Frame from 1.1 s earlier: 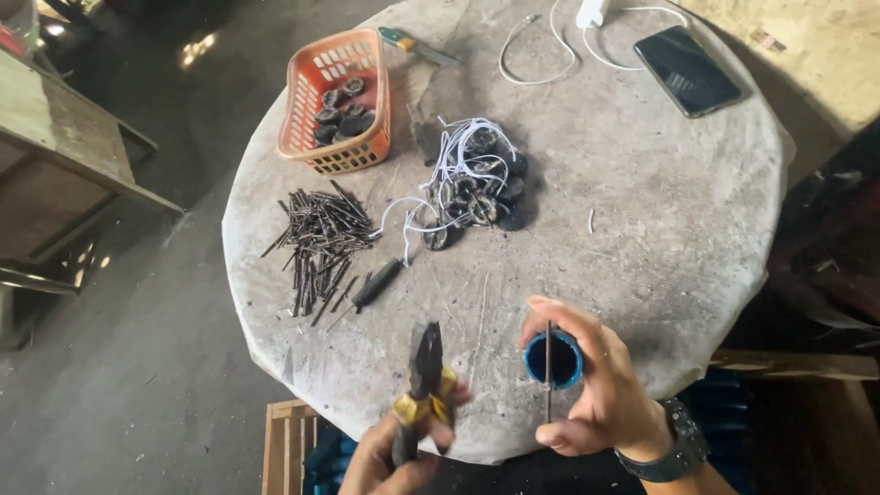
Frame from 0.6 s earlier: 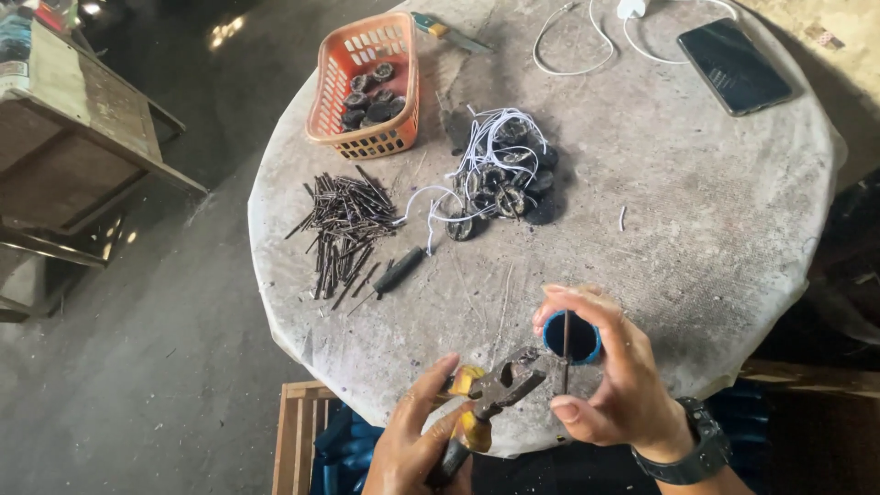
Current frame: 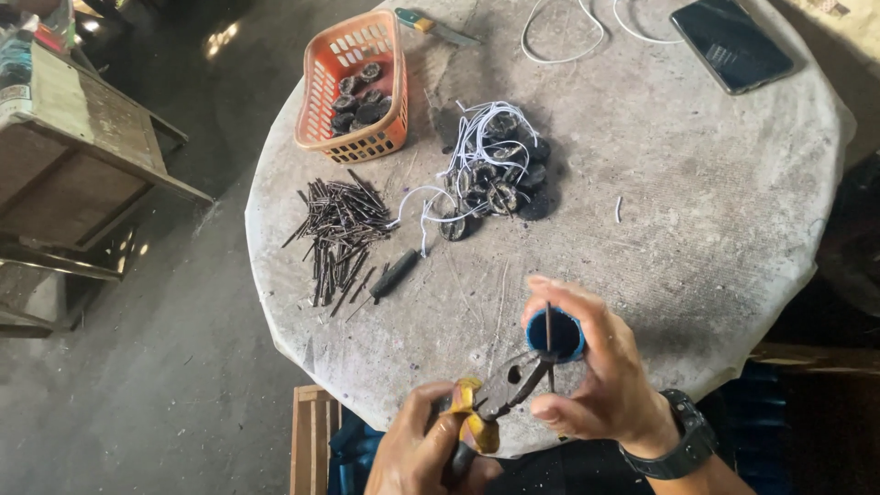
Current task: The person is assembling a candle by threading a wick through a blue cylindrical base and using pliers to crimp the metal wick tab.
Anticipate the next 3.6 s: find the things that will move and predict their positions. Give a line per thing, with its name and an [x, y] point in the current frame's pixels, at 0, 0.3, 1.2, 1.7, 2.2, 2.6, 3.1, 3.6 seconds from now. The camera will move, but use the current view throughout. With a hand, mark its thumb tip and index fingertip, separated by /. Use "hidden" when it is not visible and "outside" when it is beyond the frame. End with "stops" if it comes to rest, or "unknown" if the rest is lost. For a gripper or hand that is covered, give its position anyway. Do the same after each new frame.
yellow and black pliers: [488, 410] [498, 416] [448, 347] [463, 340] stops
blue cylindrical tube: [555, 333] [554, 333] [561, 333] [582, 376] [570, 384] [573, 388] [701, 351] [691, 374]
thin dark rod: [549, 346] [549, 333] [554, 338] [588, 407] [570, 415] [576, 417] hidden hidden
left hand: [498, 451]/[477, 411] [531, 460]/[502, 422] [456, 392]/[440, 364] [583, 471]/[557, 452] [552, 450]/[558, 467] [554, 455]/[555, 469] [521, 419]/[493, 353] [574, 458]/[534, 359]
right hand: [544, 412]/[535, 300] [538, 392]/[533, 322] [540, 394]/[569, 286] [559, 405]/[561, 368] [544, 408]/[557, 394] [544, 409]/[566, 391] [798, 344]/[786, 294] [738, 389]/[712, 329]

